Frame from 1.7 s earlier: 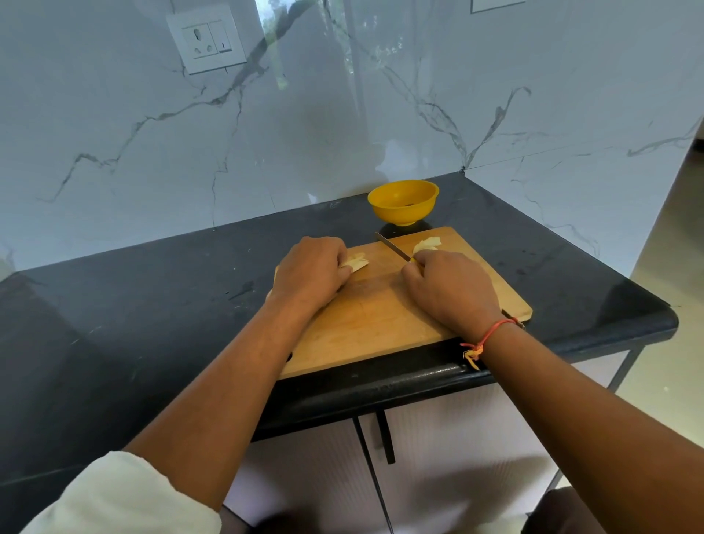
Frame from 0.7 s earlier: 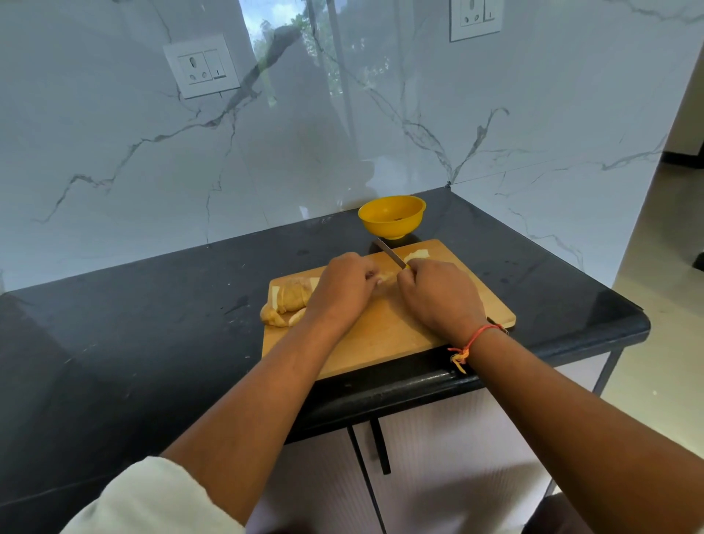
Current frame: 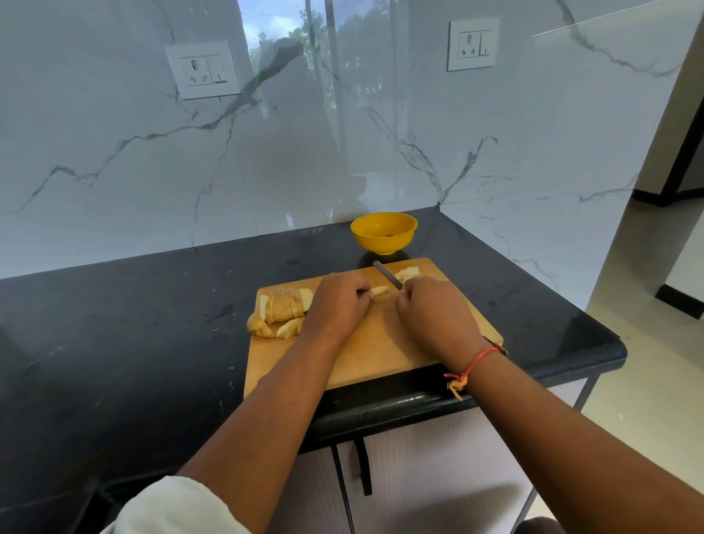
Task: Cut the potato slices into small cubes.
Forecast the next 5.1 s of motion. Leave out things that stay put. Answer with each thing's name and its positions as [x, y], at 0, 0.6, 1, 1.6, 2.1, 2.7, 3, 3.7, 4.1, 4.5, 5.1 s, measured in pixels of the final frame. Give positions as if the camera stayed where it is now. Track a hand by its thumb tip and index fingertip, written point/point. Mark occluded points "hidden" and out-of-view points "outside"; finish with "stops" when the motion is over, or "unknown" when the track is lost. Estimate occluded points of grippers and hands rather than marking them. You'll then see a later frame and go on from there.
small kitchen knife: [391, 276] [393, 295] [390, 294] [401, 301] [394, 290] [405, 293] [408, 292] [387, 295] [397, 302] [387, 289] [393, 302]
right hand: [402, 284]/[403, 298] [403, 301]/[404, 304] [401, 302]/[401, 307] [419, 322]/[416, 315] [403, 293]/[403, 298] [417, 293]/[417, 303] [422, 292]/[415, 308] [399, 301]/[395, 307] [417, 311]/[401, 299] [397, 290]/[390, 292] [411, 312]/[394, 301]

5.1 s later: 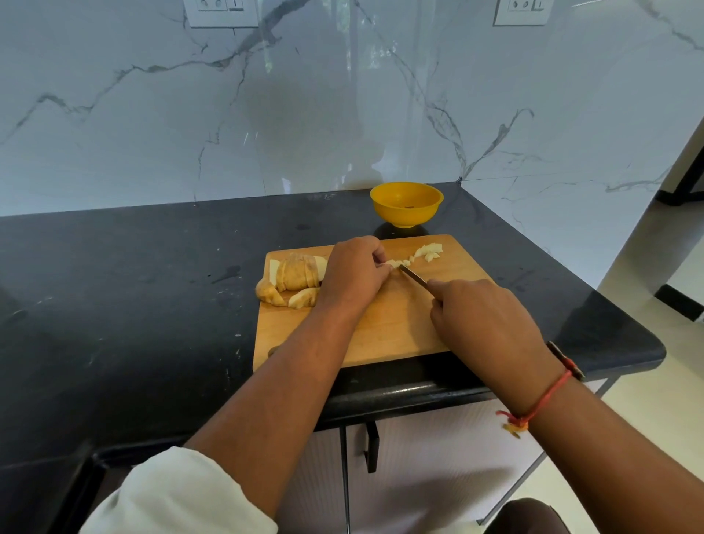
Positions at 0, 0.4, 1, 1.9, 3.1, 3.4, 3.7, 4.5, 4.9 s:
small kitchen knife: [418, 280] [411, 268] [414, 278] [409, 280] [417, 280] [411, 282] [410, 278] [413, 265] [412, 264]
bunch of potato slices: [321, 266] [321, 266] [321, 266] [321, 266] [321, 266] [321, 266] [330, 265] [352, 263] [349, 256]
left hand: [392, 263]/[388, 260] [388, 264]/[387, 255] [390, 265]/[387, 261] [387, 264]/[388, 263] [381, 262]/[383, 259] [368, 240]/[377, 239] [349, 229]/[359, 225] [357, 246]/[348, 249] [351, 257]/[345, 242]
right hand: [438, 291]/[418, 278] [422, 269]/[411, 268] [436, 285]/[415, 270] [421, 288]/[404, 276] [439, 292]/[420, 274] [422, 289]/[409, 274] [424, 283]/[410, 273] [426, 269]/[419, 264] [427, 268]/[420, 265]

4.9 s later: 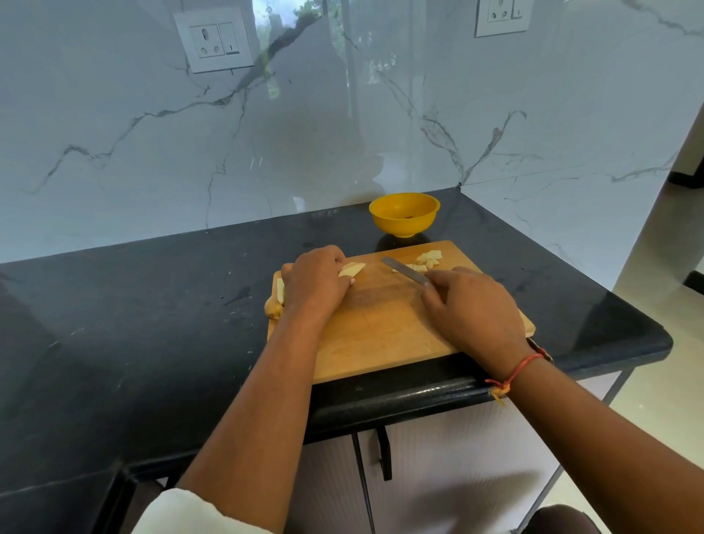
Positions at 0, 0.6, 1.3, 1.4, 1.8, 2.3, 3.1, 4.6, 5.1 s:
small kitchen knife: [410, 273] [411, 274] [416, 270] [412, 271] [404, 281] [400, 281] [413, 277] [401, 280] [399, 287]
bunch of potato slices: [351, 270] [357, 269] [389, 282] [387, 283] [383, 280] stops
left hand: [353, 270]/[346, 257] [353, 269]/[351, 262] [388, 279]/[393, 266] [386, 280]/[392, 268] [383, 278]/[383, 268] stops
right hand: [424, 276]/[419, 273] [423, 276]/[421, 274] [427, 273]/[426, 276] [424, 275]/[421, 272] [416, 285]/[412, 287] [412, 286]/[408, 289] [424, 281]/[417, 279] [412, 280]/[405, 276] [413, 300]/[403, 288]

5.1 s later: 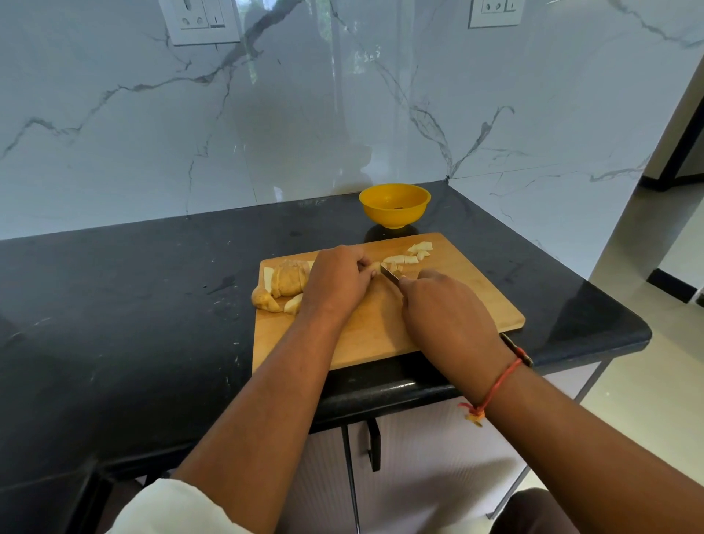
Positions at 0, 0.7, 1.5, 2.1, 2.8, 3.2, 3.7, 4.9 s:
small kitchen knife: [392, 277] [390, 270] [393, 278] [382, 269] [390, 276] [380, 270] [374, 273] [389, 278]
left hand: [375, 265]/[374, 262] [372, 267]/[372, 264] [370, 263]/[371, 260] [366, 263]/[367, 263] [368, 264]/[365, 273] [365, 263]/[364, 268] [359, 263]/[358, 266] [348, 250]/[351, 229]
right hand: [406, 290]/[396, 279] [403, 274]/[393, 264] [413, 298]/[396, 268] [398, 278]/[387, 263] [411, 285]/[395, 264] [396, 277]/[383, 258] [382, 278]/[376, 274] [404, 282]/[392, 270]

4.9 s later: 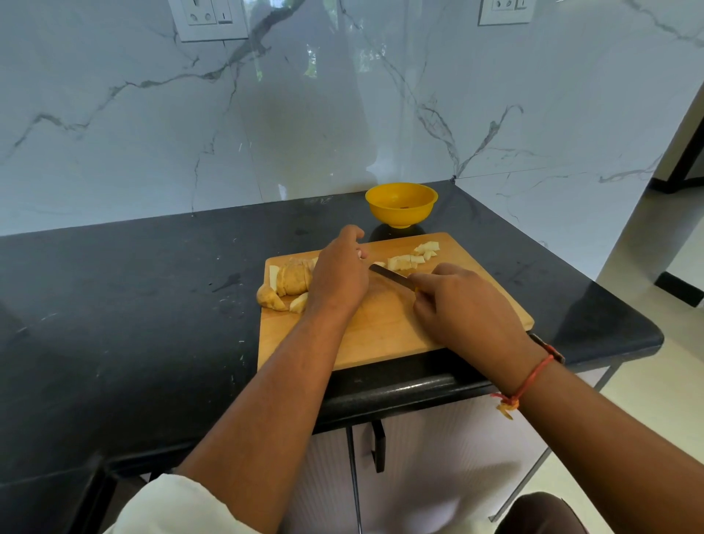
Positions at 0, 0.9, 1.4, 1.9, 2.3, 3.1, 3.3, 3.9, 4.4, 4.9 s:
small kitchen knife: [396, 277] [409, 251] [404, 266] [404, 265] [404, 263] [406, 264] [407, 264] [411, 256] [411, 258] [409, 262]
bunch of potato slices: hidden hidden [345, 263] [347, 259] [347, 254] [351, 256] [354, 256] [378, 263] [381, 272] [382, 267]
left hand: [354, 249]/[357, 228] [346, 220]/[351, 221] [334, 242]/[337, 241] [345, 264]/[341, 261] [347, 256]/[338, 253] [346, 257]/[345, 249] [349, 259]/[347, 257] [372, 255]/[363, 268] [379, 272]/[374, 268] [378, 262]/[377, 264]
right hand: [411, 282]/[398, 270] [428, 258]/[426, 281] [417, 267]/[421, 283] [420, 266]/[421, 280] [420, 265]/[421, 281] [421, 265]/[423, 281] [421, 265]/[423, 281] [426, 261]/[428, 278] [424, 261]/[427, 276] [421, 268]/[417, 266]

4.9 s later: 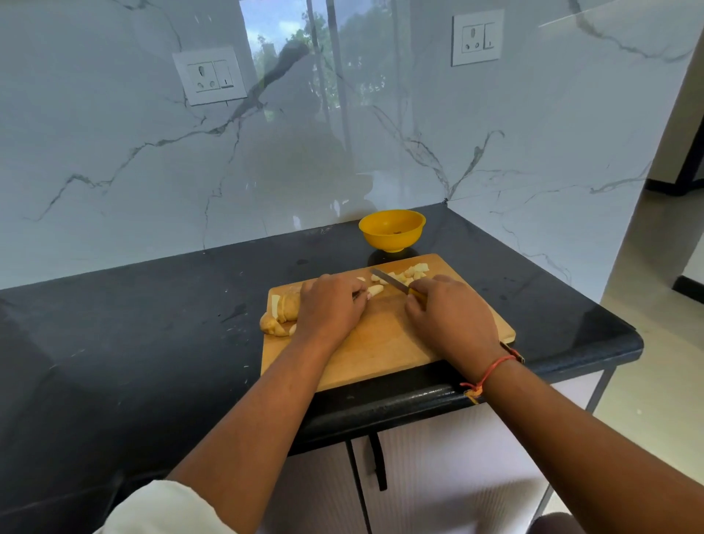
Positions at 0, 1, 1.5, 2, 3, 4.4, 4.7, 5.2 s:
small kitchen knife: [396, 284] [384, 294] [397, 295] [384, 296] [395, 294] [376, 297] [369, 296] [377, 305]
left hand: [369, 286]/[369, 288] [367, 288]/[368, 290] [368, 290]/[368, 294] [368, 289]/[367, 294] [365, 292]/[366, 293] stops
right hand: [406, 289]/[405, 287] [391, 302]/[388, 298] [413, 312]/[405, 299] [394, 297]/[389, 297] [406, 296]/[397, 288] [387, 298]/[380, 291] [376, 294]/[371, 293] [396, 326]/[385, 304]

